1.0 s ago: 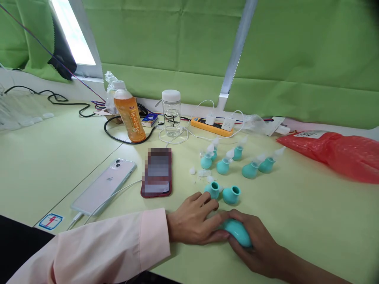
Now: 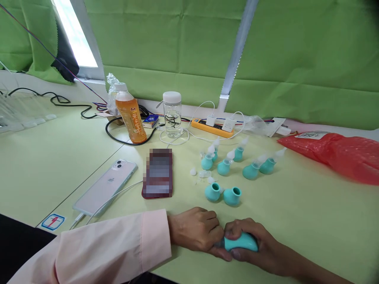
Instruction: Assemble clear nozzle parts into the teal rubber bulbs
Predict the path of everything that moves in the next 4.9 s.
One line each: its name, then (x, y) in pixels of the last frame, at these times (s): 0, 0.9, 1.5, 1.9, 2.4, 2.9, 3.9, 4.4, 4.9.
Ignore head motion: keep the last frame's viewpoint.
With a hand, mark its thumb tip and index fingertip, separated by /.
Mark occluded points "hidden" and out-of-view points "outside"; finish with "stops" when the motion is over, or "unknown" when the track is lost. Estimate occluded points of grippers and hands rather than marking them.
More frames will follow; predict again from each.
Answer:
teal rubber bulb: (241, 243) (254, 251) (245, 188) (248, 190) stops
teal rubber bulb: (250, 171) (250, 171) (250, 171) (250, 171) (249, 163) (277, 167) (247, 220) (246, 233) (246, 238)
clear nozzle tube: (220, 244) (218, 210) (219, 206) (222, 204) stops
clear nozzle tube: hidden hidden hidden hidden hidden (262, 156) (227, 225) (224, 246) (223, 252)
white nozzle tip: (262, 159) (262, 159) (262, 159) (262, 159) (258, 154) (255, 150) (211, 231) (207, 176) hidden
left hand: (236, 276)/(214, 237) (217, 213)/(221, 205) (219, 212)/(217, 208) (219, 218)/(217, 215) (217, 221)/(219, 214) (219, 216)/(220, 210) (223, 246)/(211, 232) (207, 197)/(217, 180) (222, 218)/(227, 209)
right hand: (236, 254)/(230, 238) (252, 265)/(239, 242) (243, 189)/(247, 184) (257, 179)/(263, 165) (251, 174)/(244, 165) (266, 173)/(284, 165) (241, 219)/(235, 220) (237, 236)/(234, 229) (235, 245)/(231, 234)

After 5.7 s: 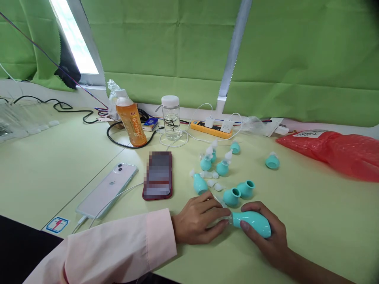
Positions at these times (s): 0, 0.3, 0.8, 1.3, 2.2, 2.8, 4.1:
teal rubber bulb: (253, 223) (251, 220) (253, 224) (254, 225) (251, 227) (251, 235) (245, 177)
teal rubber bulb: (205, 164) (205, 164) (205, 164) (205, 164) (205, 164) (205, 164) (209, 156)
clear nozzle tube: (226, 220) (227, 212) (228, 215) (225, 219) (225, 222) (227, 245) (211, 206)
left hand: (227, 223)/(232, 215) (225, 214)/(227, 212) (227, 214)/(225, 212) (214, 210)/(211, 220) (237, 242)/(220, 217) (244, 271)/(223, 243) (216, 156)/(210, 144)
right hand: (241, 221)/(244, 215) (241, 217)/(245, 212) (242, 221)/(246, 214) (244, 229)/(246, 219) (242, 229)/(243, 217) (241, 248)/(236, 233) (253, 178)/(260, 170)

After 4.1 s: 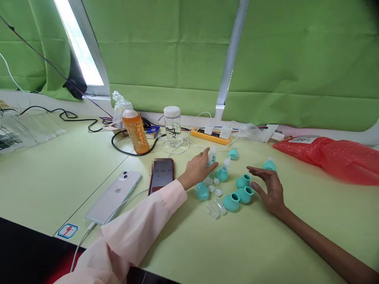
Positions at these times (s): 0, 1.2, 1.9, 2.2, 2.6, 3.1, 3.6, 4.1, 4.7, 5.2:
teal rubber bulb: (210, 163) (255, 263) (246, 232) (248, 233) (247, 231) (246, 235) (245, 231) (248, 229) (246, 235) (250, 252)
clear nozzle tube: hidden (238, 252) (227, 219) (230, 223) (228, 219) (228, 221) (228, 224) (229, 222) (224, 225) (214, 205)
left hand: (216, 163)/(210, 151) (232, 210)/(216, 230) (234, 226)/(234, 212) (229, 226)/(229, 217) (225, 227)/(224, 227) (223, 223)/(220, 226) (225, 218)/(222, 220) (224, 214)/(225, 216) (213, 188)/(215, 189) (241, 246)/(223, 243)
right hand: (251, 183)/(258, 175) (241, 262)/(231, 244) (235, 230)/(233, 221) (235, 230)/(236, 220) (234, 229)/(236, 222) (235, 233)/(235, 226) (233, 230)/(237, 226) (233, 228)/(238, 229) (232, 234)/(235, 229) (235, 258)/(234, 242)

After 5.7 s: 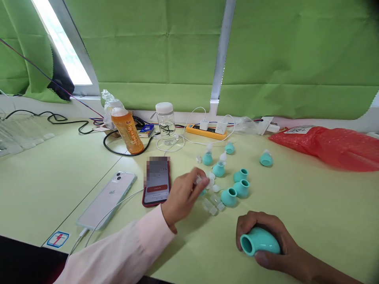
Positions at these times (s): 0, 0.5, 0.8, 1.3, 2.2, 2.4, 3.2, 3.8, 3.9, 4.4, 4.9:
teal rubber bulb: (203, 192) (203, 192) (203, 192) (201, 190) (182, 163) (182, 163) (178, 163) stops
teal rubber bulb: (261, 242) (268, 211) (239, 171) (229, 180) (225, 180) stops
teal rubber bulb: (266, 159) (266, 159) (266, 159) (266, 159) (266, 159) (266, 159) (265, 182) (265, 208) (256, 223) (253, 225) (244, 228)
clear nozzle tube: hidden hidden hidden hidden hidden hidden hidden (243, 195) (234, 213) (229, 215) (224, 225)
white nozzle tip: hidden hidden hidden hidden hidden hidden hidden (230, 187) (219, 204) (216, 209) (201, 182)
left hand: (207, 181)/(205, 186) (195, 175)/(200, 162) (207, 187)/(203, 171) (204, 196)/(203, 178) (183, 166)/(186, 156) (181, 165)/(184, 156) (200, 174)/(204, 158) (219, 192)/(218, 193) (224, 197)/(216, 217) (217, 191)/(211, 209) (211, 188)/(204, 186)
right hand: (254, 259)/(243, 237) (267, 212)/(277, 201) (240, 173)/(245, 168) (230, 177)/(235, 178) (225, 180)/(231, 181) (225, 180)/(230, 182) unknown

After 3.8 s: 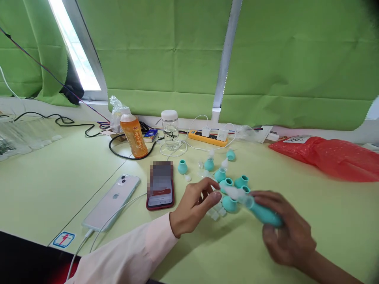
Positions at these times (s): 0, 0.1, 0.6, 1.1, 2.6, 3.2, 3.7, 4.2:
teal rubber bulb: (265, 214) (257, 229) (254, 231) (245, 234) (238, 229) (238, 227) stops
clear nozzle tube: (245, 200) (236, 216) (231, 219) (227, 228) (224, 201) (225, 200) stops
white nozzle tip: (232, 192) (222, 208) (219, 212) (204, 186) hidden hidden hidden hidden
left hand: (223, 196)/(221, 197) (227, 201)/(219, 219) (220, 194)/(214, 213) (213, 193)/(206, 190) (227, 212)/(224, 208) (222, 205)/(222, 221) (220, 203)/(222, 215) (218, 211)/(224, 204)
right hand: (264, 216)/(255, 197) (257, 233)/(246, 213) (236, 228)/(234, 219) (236, 236)/(228, 224) (232, 207)/(233, 219) (233, 207)/(235, 222) (233, 205)/(237, 220) (233, 202)/(235, 219)

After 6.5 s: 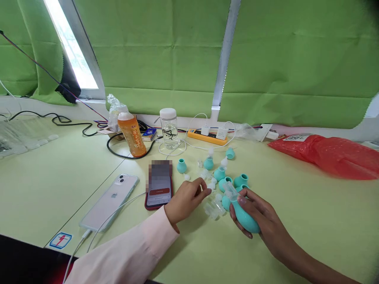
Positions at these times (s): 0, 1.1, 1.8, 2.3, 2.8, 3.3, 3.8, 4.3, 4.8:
teal rubber bulb: (245, 218) (267, 175) (252, 173) (243, 172) stops
teal rubber bulb: (219, 174) (219, 174) (218, 174) (240, 216) (238, 220) (226, 231) (223, 218) (226, 218) (231, 209)
white nozzle tip: (224, 163) (224, 163) (223, 163) (218, 205) (204, 187) hidden hidden hidden hidden
left hand: (212, 191)/(208, 196) (212, 192)/(206, 194) (207, 194)/(208, 185) (215, 209)/(208, 209) (212, 190)/(207, 186) (218, 206)/(222, 198) (214, 200)/(220, 200) (215, 195)/(218, 196) (210, 197)/(211, 202)
right hand: (238, 196)/(241, 210) (257, 177)/(253, 169) (224, 169)/(226, 161) (223, 211)/(218, 203) (217, 222)/(212, 214) (224, 224)/(213, 202) (217, 213)/(208, 196) (218, 210)/(211, 193) (227, 199)/(222, 184)

